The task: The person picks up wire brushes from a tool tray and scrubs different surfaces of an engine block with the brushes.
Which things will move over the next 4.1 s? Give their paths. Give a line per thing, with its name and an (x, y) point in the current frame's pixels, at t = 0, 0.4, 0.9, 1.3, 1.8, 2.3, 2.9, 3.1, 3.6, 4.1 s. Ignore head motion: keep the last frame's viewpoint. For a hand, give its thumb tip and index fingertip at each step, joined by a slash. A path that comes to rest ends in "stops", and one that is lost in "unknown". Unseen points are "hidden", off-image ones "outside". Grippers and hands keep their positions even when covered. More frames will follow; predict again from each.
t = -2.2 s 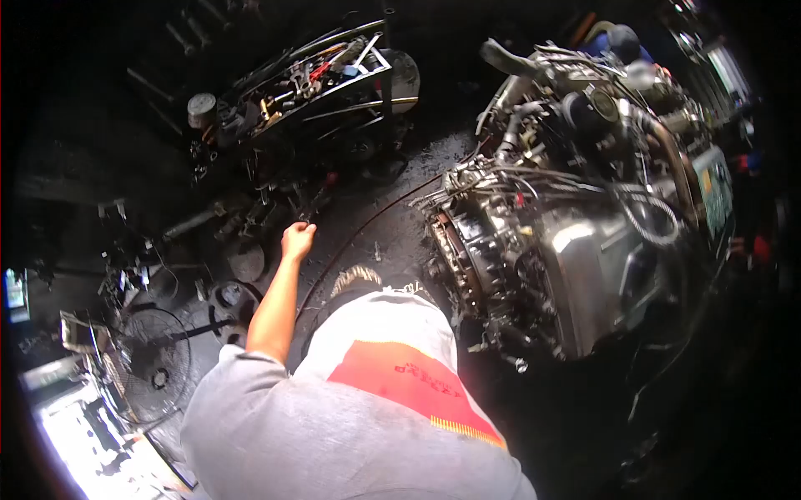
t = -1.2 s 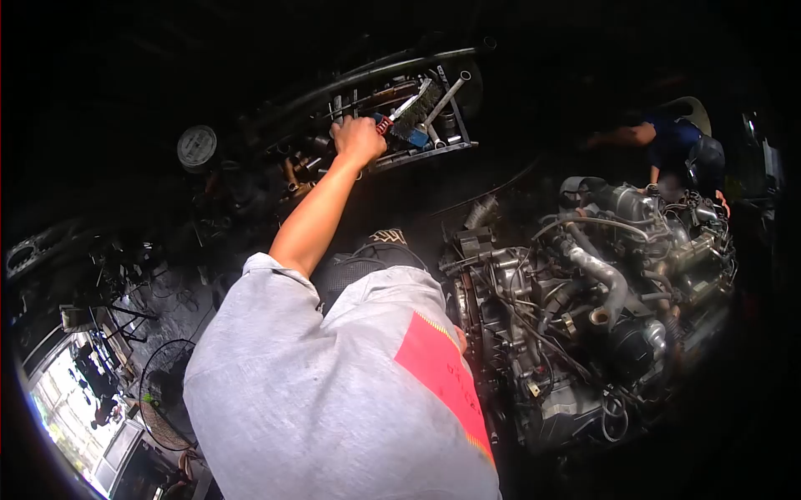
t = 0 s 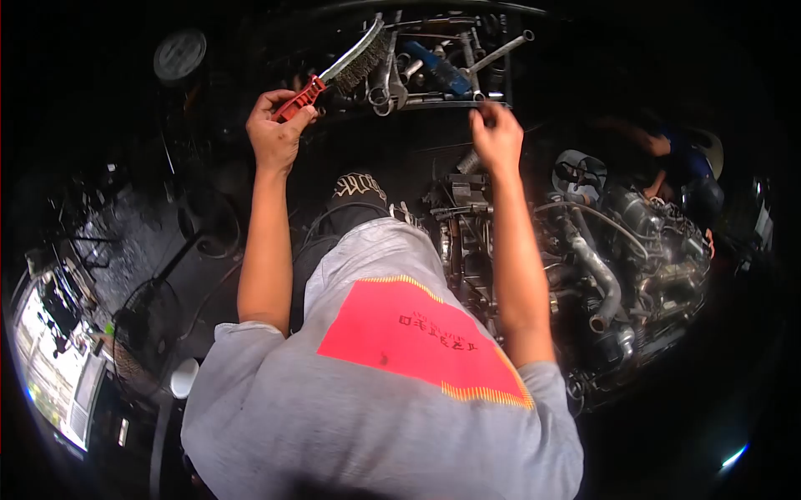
red-handled wire brush: (333, 71) (334, 84) (355, 92) (421, 150) (395, 242) (399, 271) (425, 288) (413, 281) (436, 264) (391, 306)
blue wire brush: (439, 69) (459, 60) (486, 49) (465, 233) (357, 305) (362, 294) (438, 275) (442, 286) (302, 294) (306, 331)
left hand: (314, 101)/(299, 90) (323, 107)/(325, 107) (348, 120)/(353, 124) (395, 166)/(389, 162) (371, 256)/(369, 253) (393, 273)/(379, 268) (422, 287)/(418, 283) (412, 281)/(409, 279) (416, 271)/(408, 261) (383, 310)/(374, 294)
right hand: (473, 112)/(481, 102) (421, 51)/(423, 37) (491, 56)/(495, 43) (455, 246)/(461, 247) (351, 321)/(352, 317) (365, 301)/(359, 302) (399, 280)/(393, 276) (402, 288)/(399, 281) (308, 310)/(303, 309) (307, 344)/(298, 338)

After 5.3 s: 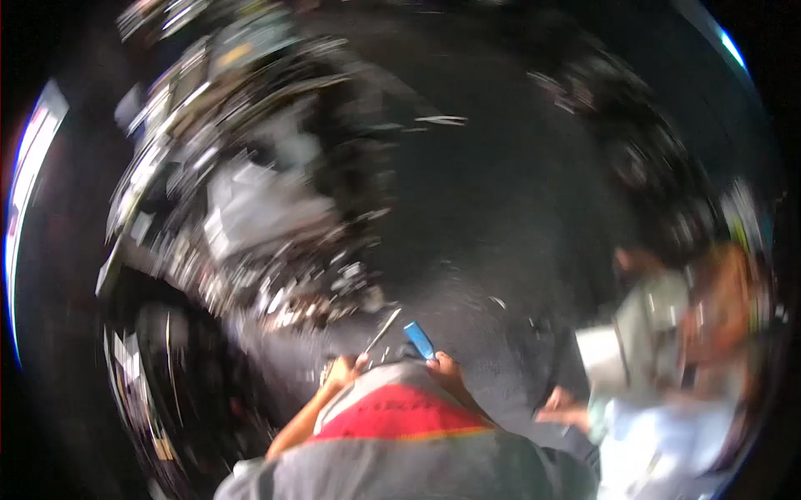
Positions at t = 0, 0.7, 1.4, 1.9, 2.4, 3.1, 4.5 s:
red-handled wire brush: (374, 341) (287, 328) (234, 256) (236, 266) (242, 260) (250, 262) (253, 248)
blue wire brush: (424, 346) (350, 304) (318, 199) (318, 222) (349, 208) (316, 227) (300, 203)
left hand: (364, 353)/(356, 362) (286, 348)/(284, 355) (235, 278)/(230, 277) (246, 286)/(238, 299) (243, 281)/(239, 289) (256, 291)/(251, 293) (253, 279)/(249, 284)
right hand: (429, 354)/(434, 356) (364, 314)/(366, 312) (328, 220)/(330, 213) (335, 232)/(334, 226) (332, 228)/(329, 226) (331, 241)/(330, 240) (315, 216)/(320, 213)

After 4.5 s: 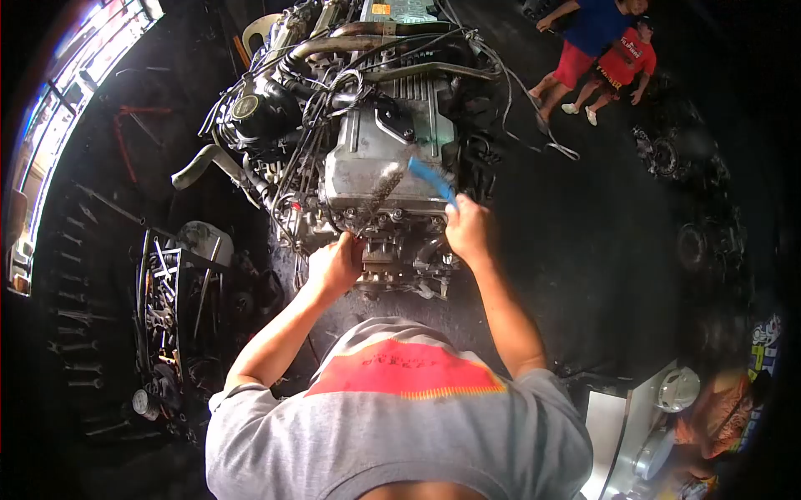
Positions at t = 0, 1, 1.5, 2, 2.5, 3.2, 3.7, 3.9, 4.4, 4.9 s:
red-handled wire brush: (372, 210) (374, 207) (373, 200) (365, 200) (332, 207) (217, 265) (173, 264) (152, 271) (187, 222) (432, 298)
blue wire brush: (439, 186) (429, 201) (433, 196) (474, 189) (482, 238) (284, 198) (289, 192) (367, 151) (284, 278) (475, 363)
left hand: (361, 241)/(353, 244) (363, 242)/(354, 241) (366, 237)/(354, 239) (364, 231)/(352, 237) (341, 235)/(345, 249) (235, 282)/(246, 286) (186, 285)/(197, 288) (171, 292)/(173, 282) (204, 240)/(220, 244) (422, 321)/(409, 328)
right hand: (451, 205)/(455, 204) (443, 216)/(448, 220) (443, 215)/(449, 220) (465, 210)/(465, 206) (470, 254)/(468, 252) (304, 199)/(309, 209) (312, 190)/(317, 201) (374, 164)/(365, 184) (296, 281)/(304, 286) (475, 370)/(473, 375)

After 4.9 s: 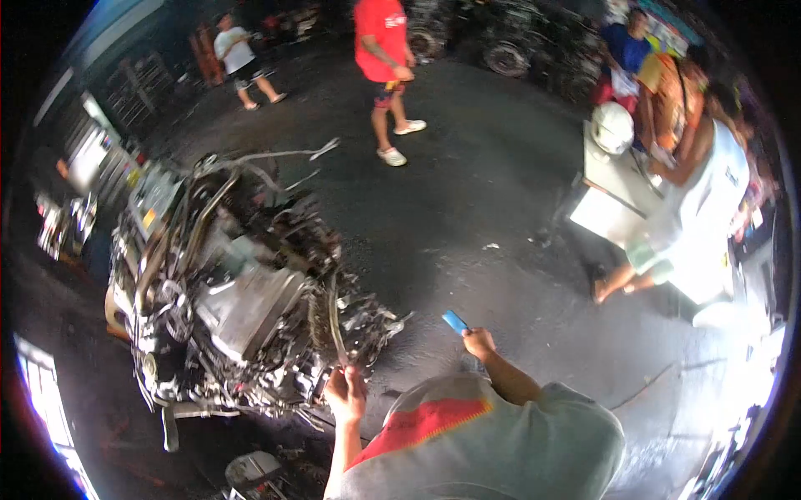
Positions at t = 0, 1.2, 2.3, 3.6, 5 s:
red-handled wire brush: (339, 344) (531, 266) (484, 268) (413, 332) (429, 382)
blue wire brush: (459, 326) (529, 396) (525, 395) (561, 413) (501, 406)
left hand: (350, 363)/(355, 375) (527, 282)/(517, 295) (479, 285)/(468, 296) (419, 341)/(411, 347) (435, 391)/(427, 400)
right hand: (464, 330)/(470, 333) (527, 396)/(525, 406) (522, 395)/(520, 410) (558, 417)/(555, 426) (500, 414)/(500, 418)

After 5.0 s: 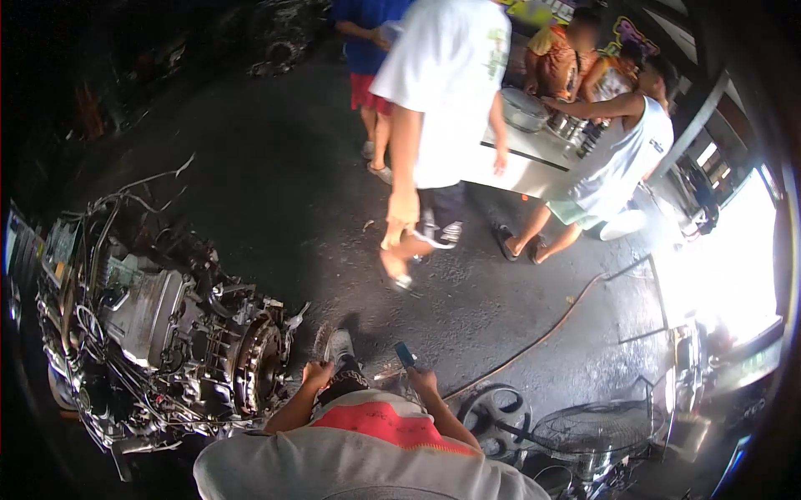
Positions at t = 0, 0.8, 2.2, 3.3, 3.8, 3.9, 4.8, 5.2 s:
red-handled wire brush: (324, 351) (282, 281) (308, 298) (326, 289) (323, 287) (321, 289) (298, 288) (299, 303)
blue wire brush: (408, 359) (405, 319) (443, 334) (444, 362) (441, 360) (437, 360) (411, 316) (419, 317)
left hand: (332, 359)/(330, 371) (290, 287)/(287, 297) (316, 307)/(311, 314) (333, 300)/(325, 305) (328, 299)/(321, 305) (325, 301)/(318, 306) (307, 294)/(302, 305) (304, 307)/(302, 315)
right hand: (410, 365)/(414, 371) (402, 320)/(411, 331) (443, 333)/(443, 347) (440, 363)/(441, 372) (439, 361)/(439, 374) (434, 359)/(437, 374) (410, 321)/(414, 332) (416, 320)/(418, 328)

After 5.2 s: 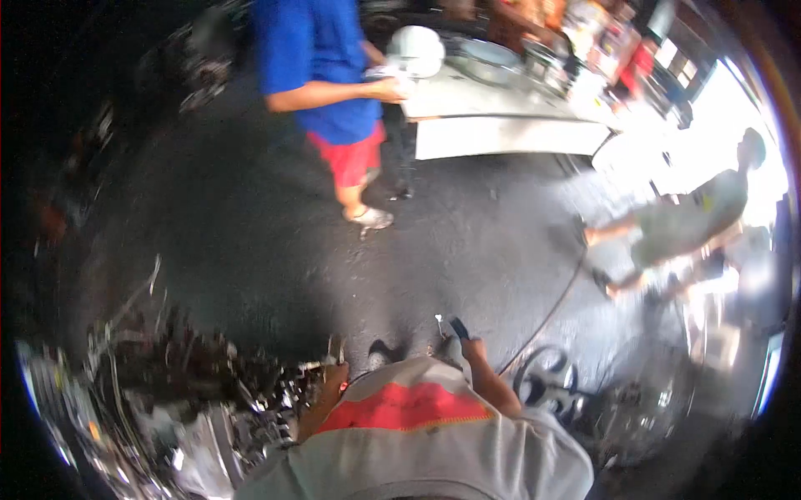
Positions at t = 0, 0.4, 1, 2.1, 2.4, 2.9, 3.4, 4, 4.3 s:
red-handled wire brush: (337, 357) (341, 393) (352, 456) outside outside outside outside outside outside
blue wire brush: (462, 332) (418, 349) (337, 374) outside outside outside stops
left hand: (344, 360)/(345, 368) (358, 395)/(355, 397) (371, 453)/(388, 447) outside outside outside outside stops
right hand: (461, 337)/(464, 342) (472, 312)/(478, 316) (349, 370)/(355, 363) outside/(305, 493) outside outside stops

